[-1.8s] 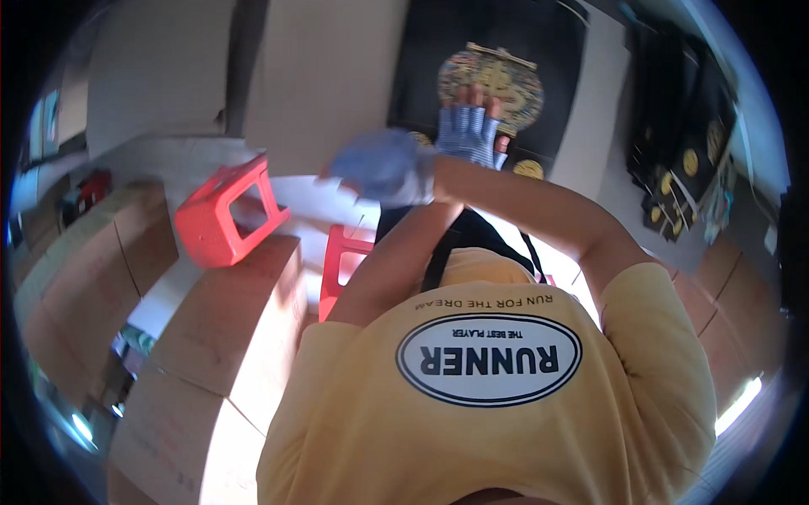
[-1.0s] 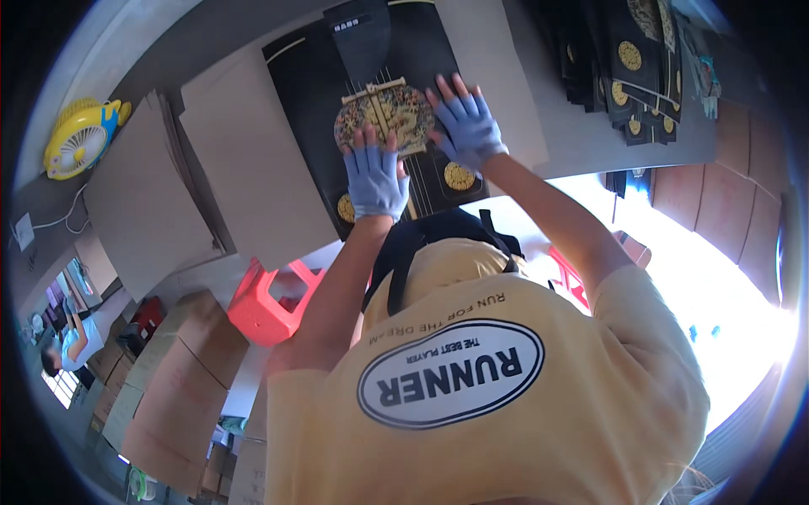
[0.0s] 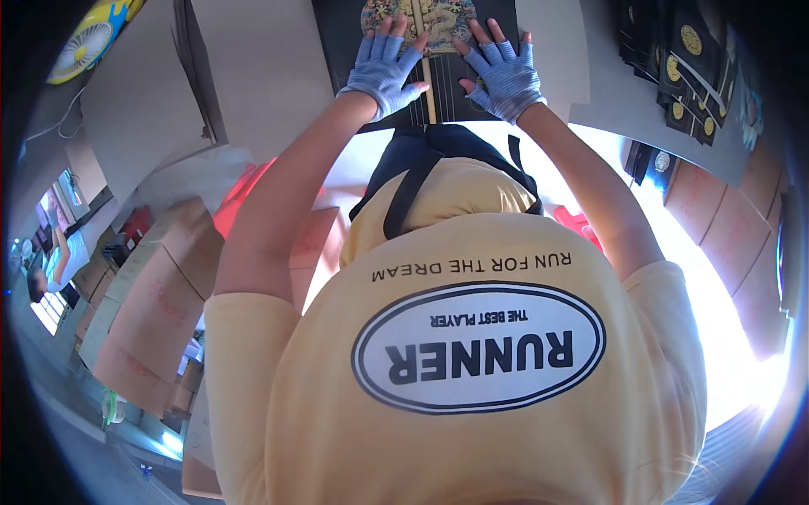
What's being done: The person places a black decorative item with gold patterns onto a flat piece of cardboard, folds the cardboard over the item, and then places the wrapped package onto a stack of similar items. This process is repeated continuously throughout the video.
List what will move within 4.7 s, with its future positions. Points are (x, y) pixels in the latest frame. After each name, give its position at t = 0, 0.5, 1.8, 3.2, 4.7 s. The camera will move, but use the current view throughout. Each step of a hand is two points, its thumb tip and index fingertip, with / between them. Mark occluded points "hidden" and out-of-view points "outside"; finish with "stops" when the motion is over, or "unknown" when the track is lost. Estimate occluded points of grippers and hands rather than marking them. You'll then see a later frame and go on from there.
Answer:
left hand: (425, 83)/(427, 33) (422, 96)/(422, 35) (411, 119)/(418, 35) (411, 109)/(417, 24) (691, 41)/(688, 7)
right hand: (463, 78)/(456, 40) (492, 97)/(493, 57) (458, 69)/(462, 27) (467, 124)/(468, 84) (701, 81)/(713, 81)

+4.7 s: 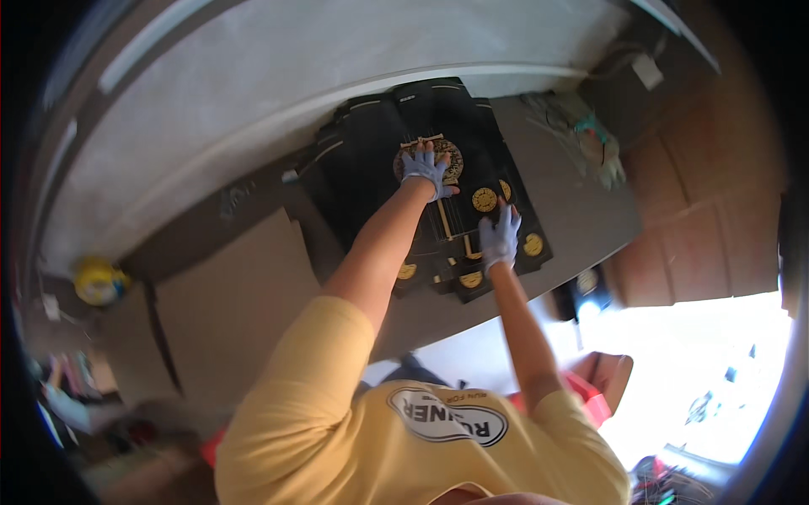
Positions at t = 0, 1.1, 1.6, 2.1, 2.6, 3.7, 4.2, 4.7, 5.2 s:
black and gold paper garment sheet with brown backing: (426, 154) (406, 162) stops
black and gold paper garment sheet with brown backing: (234, 309) (288, 292) (311, 283) (307, 298) (322, 292) (336, 322) (322, 304) (350, 271) (302, 292)
left hand: (457, 192)/(443, 155) (216, 356)/(204, 352) (212, 339)/(198, 334) (193, 325)/(182, 308) (241, 295)/(227, 279) (234, 298)/(221, 284) (264, 331)/(252, 312) (311, 348)/(292, 327) (281, 354)/(265, 333)
right hand: (481, 221)/(500, 201) (341, 281)/(361, 271) (385, 263)/(404, 266) (269, 292)/(274, 259) (256, 298)/(251, 272) (255, 300)/(251, 275) (259, 301)/(256, 278) (235, 246)/(229, 226) (232, 396)/(228, 387)

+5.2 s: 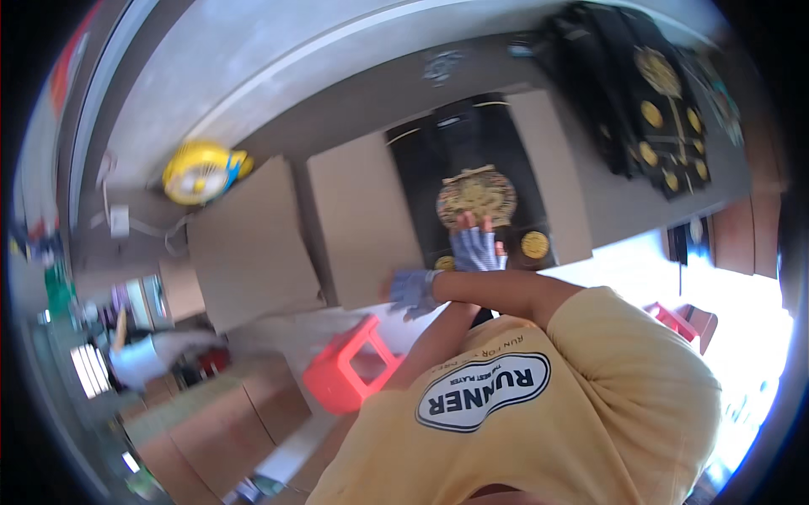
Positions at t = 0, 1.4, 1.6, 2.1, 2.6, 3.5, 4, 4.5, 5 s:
black and gold paper garment sheet with brown backing: (473, 187) (480, 192) (480, 193) (475, 197) (477, 195) (479, 209) (475, 215) (617, 89) (661, 78)
left hand: (500, 243)/(487, 215) (493, 239)/(487, 213) (492, 243)/(485, 216) (496, 252)/(487, 224) (500, 246)/(491, 221) (509, 252)/(497, 223) (503, 257)/(489, 232) (619, 171)/(622, 138) (657, 121)/(652, 99)
right hand: (403, 300)/(396, 289) (535, 302)/(523, 278) (532, 268)/(521, 242) (474, 96)/(479, 91) (486, 105)/(482, 93) (550, 255)/(554, 229) (556, 249)/(558, 227) (660, 186)/(654, 167) (690, 151)/(686, 147)

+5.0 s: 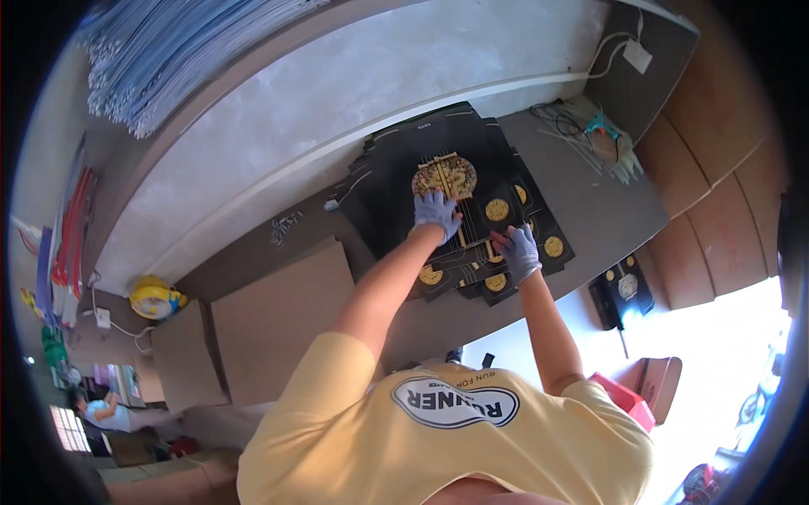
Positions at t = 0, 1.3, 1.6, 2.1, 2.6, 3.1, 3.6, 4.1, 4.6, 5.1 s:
black and gold paper garment sheet with brown backing: (284, 322) (301, 318) (298, 322) (305, 322) (316, 322) (314, 319) (292, 336) (303, 331) (303, 334) (311, 339)
left hand: (458, 217)/(454, 195) (321, 379)/(311, 362) (330, 382)/(322, 366) (251, 364)/(243, 357) (257, 354)/(247, 349) (250, 348)/(243, 344) (255, 333)/(241, 318) (289, 320)/(280, 304) (285, 322)/(277, 306) (284, 324)/(276, 308)
right hand: (510, 228)/(519, 221) (394, 274)/(412, 266) (390, 276)/(409, 266) (416, 263)/(420, 257) (418, 276)/(426, 269) (423, 270)/(433, 262) (308, 299)/(307, 274) (298, 319)/(301, 293) (299, 323)/(299, 301) unknown

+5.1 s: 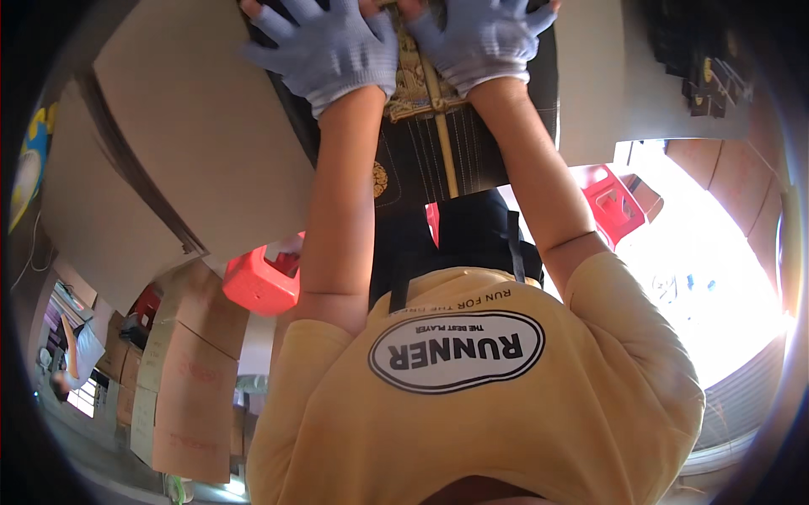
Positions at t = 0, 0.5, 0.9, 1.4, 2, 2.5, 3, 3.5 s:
black and gold paper garment sheet with brown backing: (423, 44) (409, 35) (416, 30) (420, 26) (420, 31) (444, 6) hidden hidden
left hand: (356, 5)/outside (468, 123)/(439, 79) (474, 119)/(439, 72) (454, 129)/(436, 83) (443, 121)/(426, 83) (465, 105)/(418, 54) unknown

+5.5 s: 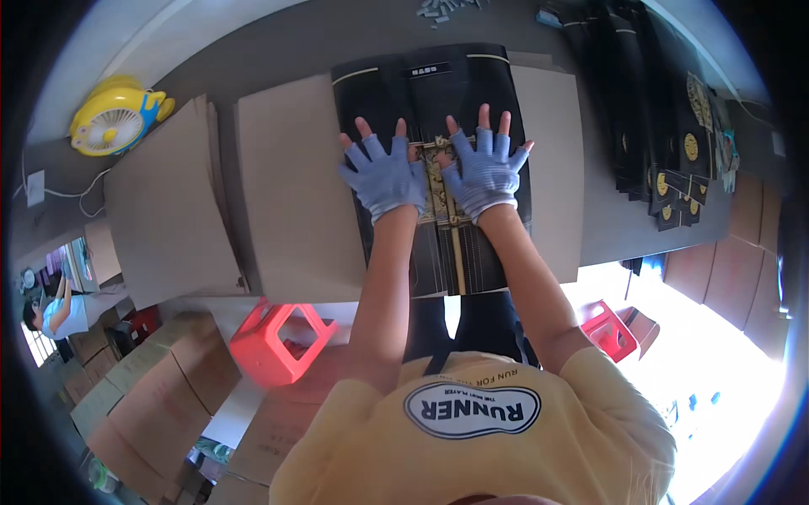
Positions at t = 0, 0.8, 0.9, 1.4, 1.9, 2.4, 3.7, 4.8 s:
black and gold paper garment sheet with brown backing: (432, 164) (443, 174) (445, 179) (434, 167) (449, 160) (437, 179) (439, 173) (674, 90)
left hand: (415, 151)/(400, 122) (409, 150)/(402, 118) (410, 150)/(402, 119) (464, 228)/(447, 195) (468, 225)/(450, 193) (457, 239)/(442, 210) (428, 230)/(439, 206) (663, 117)/(663, 93)
right hand: (447, 155)/(456, 117) (436, 156)/(448, 114) (437, 157)/(449, 114) (409, 141)/(410, 99) (340, 294)/(316, 280) (527, 247)/(522, 219) (535, 247)/(537, 227) (674, 198)/(676, 190)

